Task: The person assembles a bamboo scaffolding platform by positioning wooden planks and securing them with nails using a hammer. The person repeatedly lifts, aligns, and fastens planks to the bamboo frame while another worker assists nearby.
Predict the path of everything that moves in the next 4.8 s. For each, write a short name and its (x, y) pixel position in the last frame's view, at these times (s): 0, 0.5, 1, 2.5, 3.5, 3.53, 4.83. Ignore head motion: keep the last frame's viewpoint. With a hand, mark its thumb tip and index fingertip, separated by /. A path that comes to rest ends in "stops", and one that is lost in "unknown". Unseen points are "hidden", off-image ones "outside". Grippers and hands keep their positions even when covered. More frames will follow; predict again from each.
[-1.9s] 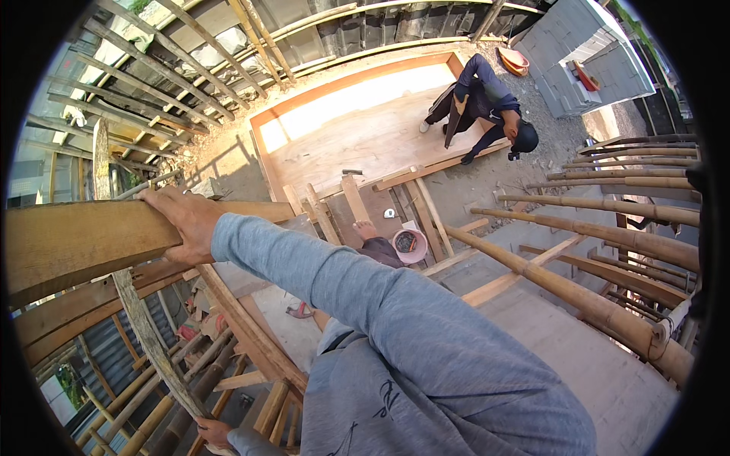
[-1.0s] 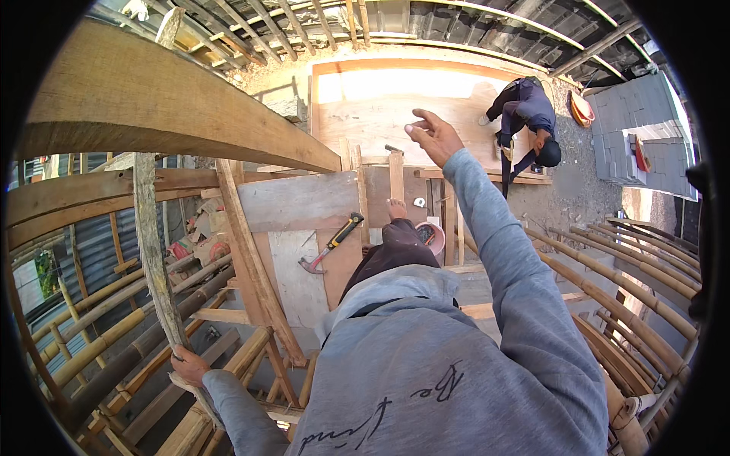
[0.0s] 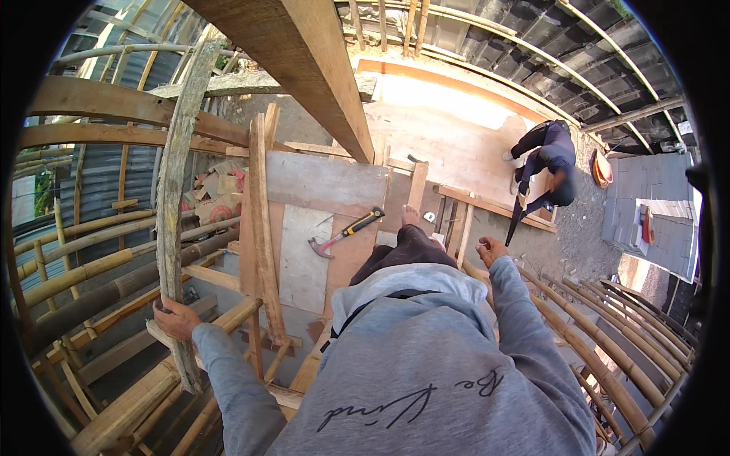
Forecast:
dark steel nail: (161, 306) (251, 273) (319, 249) hidden hidden hidden hidden
left hand: (160, 298)/(155, 302) (319, 233)/(314, 229) (332, 224)/(332, 220) (160, 254)/(161, 257) (162, 256)/(160, 257) (161, 256)/(160, 257) (153, 259)/(152, 257)
right hand: (478, 247)/(480, 241) (500, 267)/(500, 256) (507, 275)/(507, 264) outside outside outside outside

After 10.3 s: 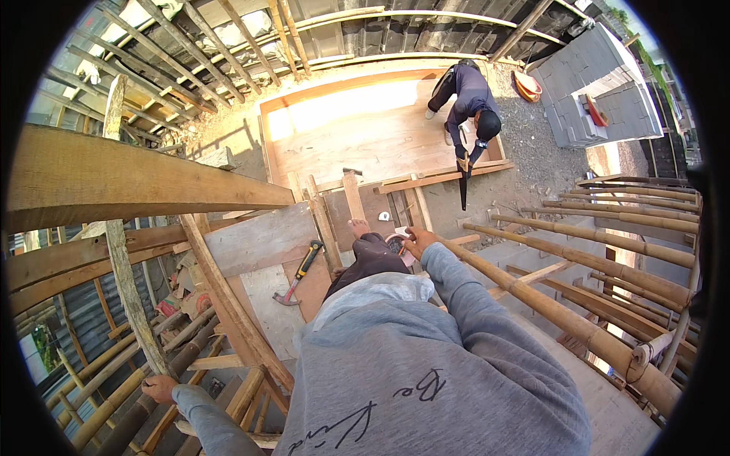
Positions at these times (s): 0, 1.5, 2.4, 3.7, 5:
right hand: (404, 244)/(407, 232) (405, 247)/(408, 235) (406, 253)/(410, 242) (414, 268)/(419, 259) (414, 269)/(419, 261)

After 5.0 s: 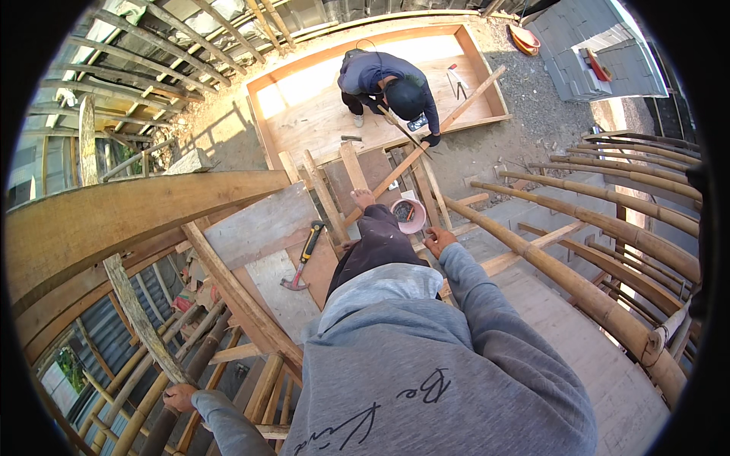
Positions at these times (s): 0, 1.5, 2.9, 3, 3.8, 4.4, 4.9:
right hand: (423, 241)/(427, 231) (431, 233)/(433, 224) (428, 233)/(432, 224) (428, 233)/(432, 224) (425, 218)/(429, 208) (429, 210)/(434, 200) (424, 203)/(429, 191)

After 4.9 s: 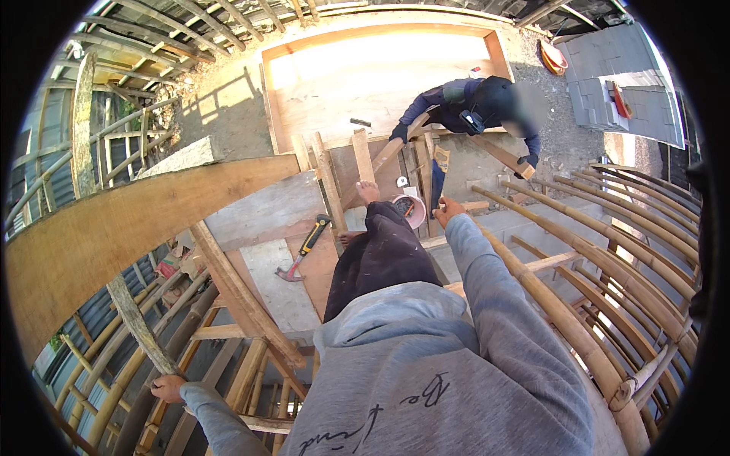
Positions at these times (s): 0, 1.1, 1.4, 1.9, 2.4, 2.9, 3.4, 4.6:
short reddish wooden plank: (500, 155) (500, 155) (411, 104) (422, 134) (258, 426) (166, 452) outside (199, 405)
left hand: (154, 381)/(154, 384) (155, 388)/(156, 392) (156, 390)/(157, 393) (217, 315)/(218, 307) (353, 195)/(369, 192) (167, 441)/(151, 426) outside (223, 415)/(216, 413)
right hand: (434, 212)/(440, 200) (439, 147)/(459, 153) (426, 124)/(440, 143) (459, 154)/(433, 149) (488, 286)/(402, 269) (284, 323)/(208, 282) outside/(164, 449) (212, 330)/(180, 352)

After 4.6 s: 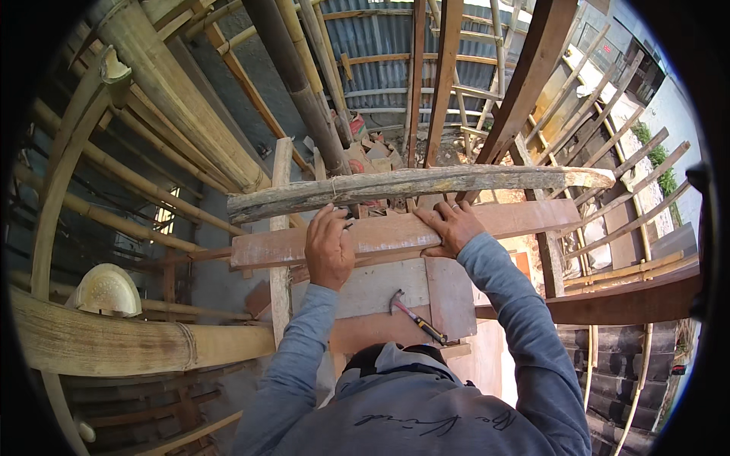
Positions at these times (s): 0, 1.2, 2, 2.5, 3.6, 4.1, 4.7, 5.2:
claw hammer with yellow and black handle: (417, 318) (415, 315) (472, 325) (520, 349) (592, 220) (610, 212) (580, 217) (593, 213)
short reddish wooden plank: (399, 234) (463, 213) stops
steel nail: hidden (353, 218) (483, 208) (568, 192) (568, 197) stops
dark steel nail: hidden (342, 221) (448, 204) (550, 193) (554, 203) hidden hidden hidden
left hand: (343, 234)/(345, 225) (347, 221)/(351, 218) (458, 208)/(460, 206) (556, 198)/(556, 198) (560, 205)/(561, 202) (557, 210)/(561, 193) (530, 232)/(527, 202) (530, 230)/(528, 203)
right hand: (428, 255)/(416, 208) (433, 333)/(436, 324) (465, 354)/(465, 353) (493, 372)/(505, 366) (568, 259)/(594, 239) (577, 253)/(607, 233) (570, 251)/(597, 226) (579, 247)/(604, 220)

